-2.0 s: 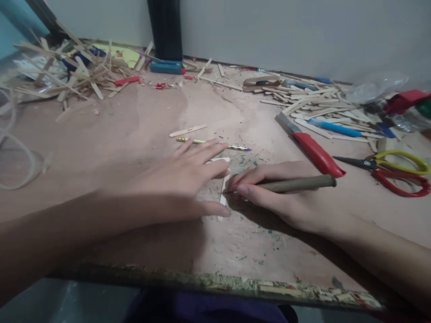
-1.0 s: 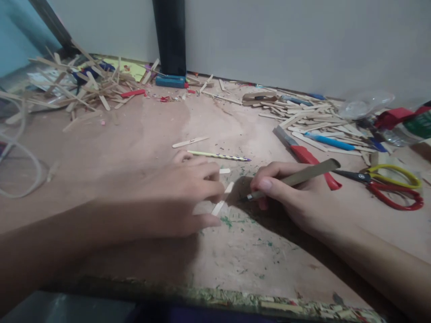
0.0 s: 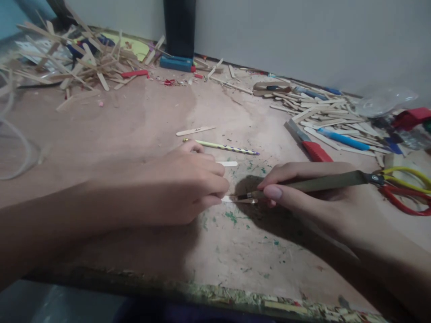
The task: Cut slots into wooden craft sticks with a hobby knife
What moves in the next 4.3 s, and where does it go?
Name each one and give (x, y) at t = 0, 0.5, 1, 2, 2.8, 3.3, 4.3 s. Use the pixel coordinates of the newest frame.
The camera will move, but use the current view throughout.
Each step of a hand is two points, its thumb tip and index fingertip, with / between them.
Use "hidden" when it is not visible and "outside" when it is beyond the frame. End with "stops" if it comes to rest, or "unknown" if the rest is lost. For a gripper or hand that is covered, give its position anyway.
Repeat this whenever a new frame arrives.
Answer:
olive-handled hobby knife: (304, 186) (299, 187) (300, 187) (303, 189) (294, 184) (293, 182) (297, 189)
right hand: (251, 184)/(258, 196) (245, 191)/(256, 201) (246, 196)/(257, 199) (241, 189)/(261, 203) (252, 197)/(254, 196) (251, 192)/(260, 197) (247, 191)/(263, 203)

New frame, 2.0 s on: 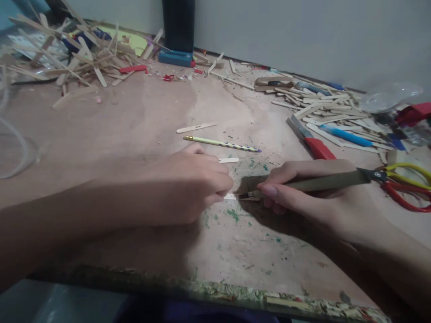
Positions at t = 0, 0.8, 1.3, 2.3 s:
olive-handled hobby knife: (306, 185) (297, 180) (296, 178) (300, 185)
right hand: (243, 186)/(263, 199) (254, 193)/(256, 192) (253, 189)/(262, 194) (249, 188)/(265, 200)

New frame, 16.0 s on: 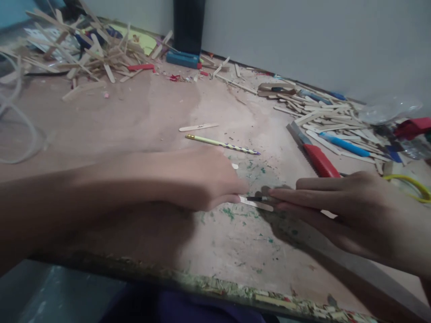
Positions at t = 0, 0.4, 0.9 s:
right hand: (282, 204)/(261, 210) (281, 203)/(272, 218) (286, 198)/(279, 222)

